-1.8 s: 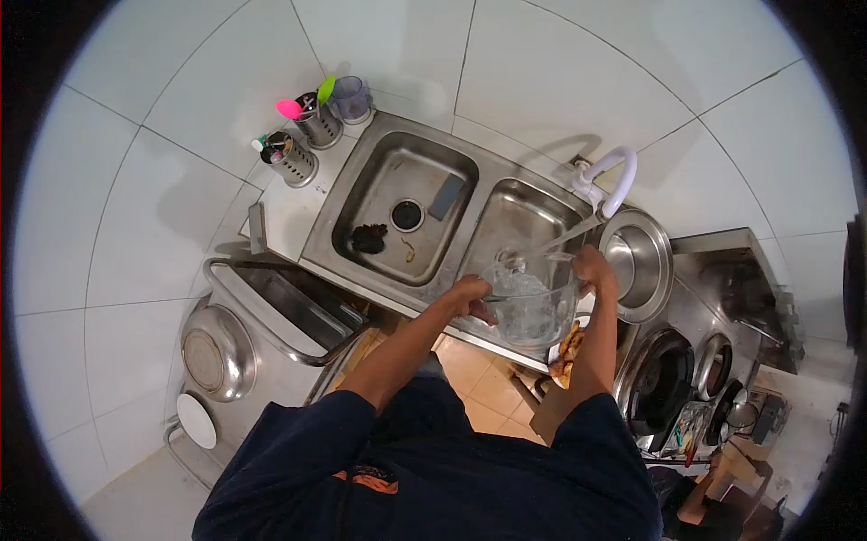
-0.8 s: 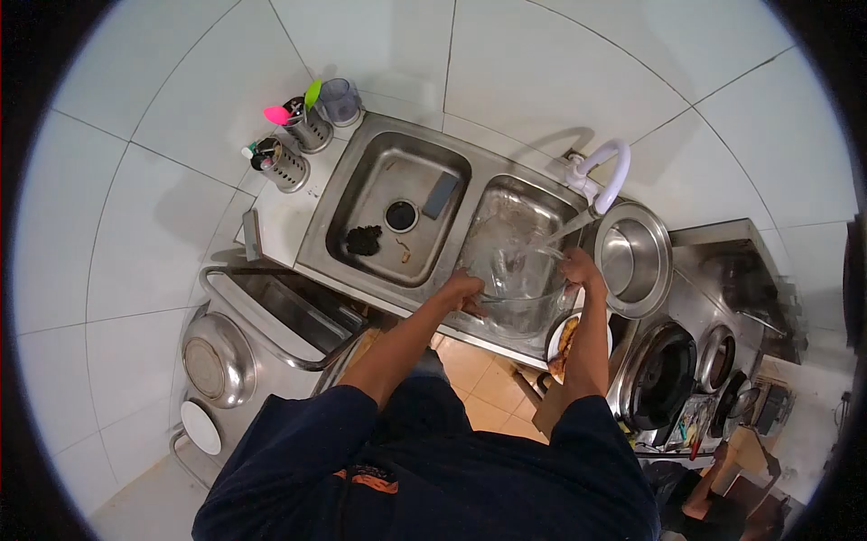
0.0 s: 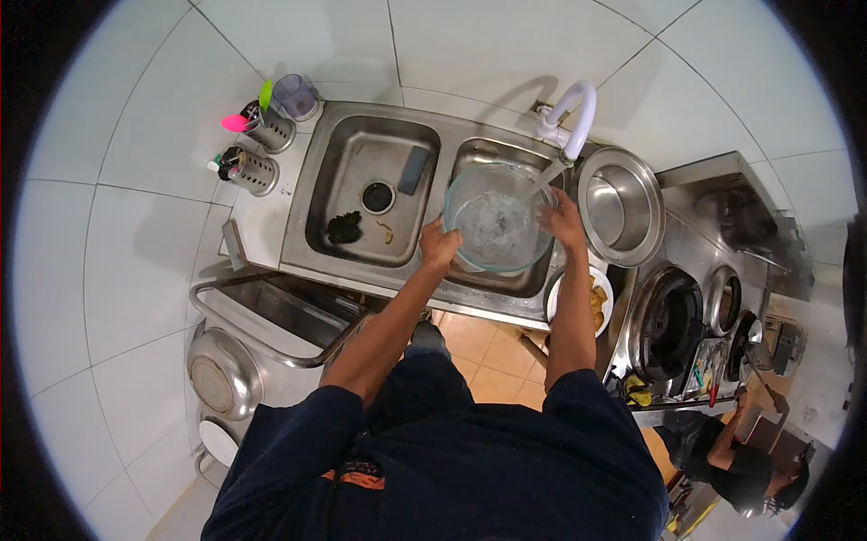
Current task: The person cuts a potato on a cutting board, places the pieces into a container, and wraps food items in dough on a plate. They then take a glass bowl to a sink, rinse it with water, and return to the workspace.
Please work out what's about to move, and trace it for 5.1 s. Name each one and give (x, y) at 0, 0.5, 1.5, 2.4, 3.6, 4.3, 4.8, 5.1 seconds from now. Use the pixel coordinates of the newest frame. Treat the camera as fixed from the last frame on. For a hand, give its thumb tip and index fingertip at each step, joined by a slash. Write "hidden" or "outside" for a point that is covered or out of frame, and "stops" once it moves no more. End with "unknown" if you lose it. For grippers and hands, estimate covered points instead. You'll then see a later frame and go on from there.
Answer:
clear glass bowl: (499, 218) (501, 216) (499, 210) (459, 240) (490, 265) (367, 252) (282, 406) (306, 503)
left hand: (456, 237)/(452, 220) (455, 233)/(454, 211) (452, 228)/(447, 199) (413, 266)/(412, 242) (443, 282)/(444, 261) (311, 279)/(292, 265) (266, 439)/(251, 430) (305, 529)/(286, 522)
right hand: (545, 208)/(548, 189) (573, 165)/(579, 159) (579, 157)/(577, 151) (512, 225)/(517, 223) (535, 239)/(544, 216) (433, 223)/(440, 220) (304, 353)/(310, 357) (306, 464)/(311, 467)

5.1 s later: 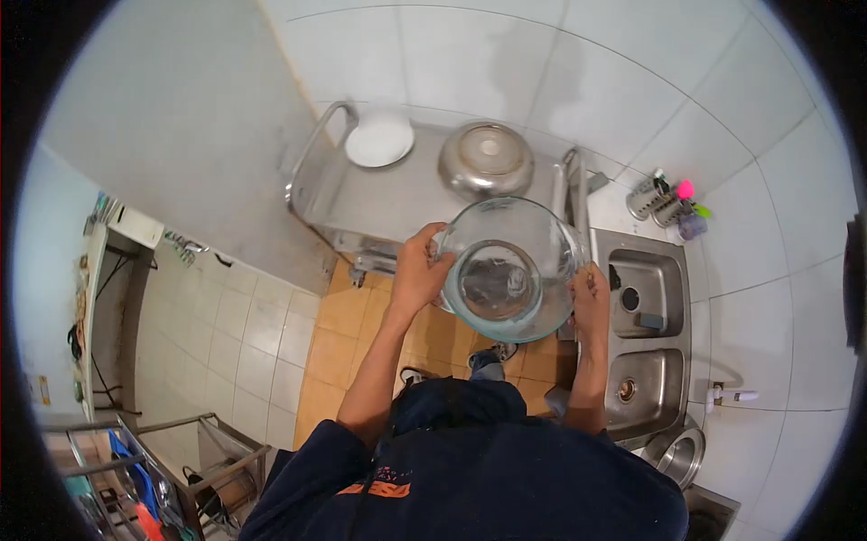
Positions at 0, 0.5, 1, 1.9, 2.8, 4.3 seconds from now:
clear glass bowl: (509, 269) (300, 301) (206, 296) (124, 271) (104, 240) (127, 176)
left hand: (449, 259)/(447, 230) (252, 310)/(250, 286) (179, 303)/(180, 286) (113, 276)/(115, 265) (98, 251)/(99, 245) (122, 179)/(124, 170)
right hand: (575, 278)/(576, 284) (356, 285)/(363, 292) (241, 284)/(244, 290) (137, 262)/(137, 267) (111, 228)/(111, 229) (132, 175)/(133, 178)

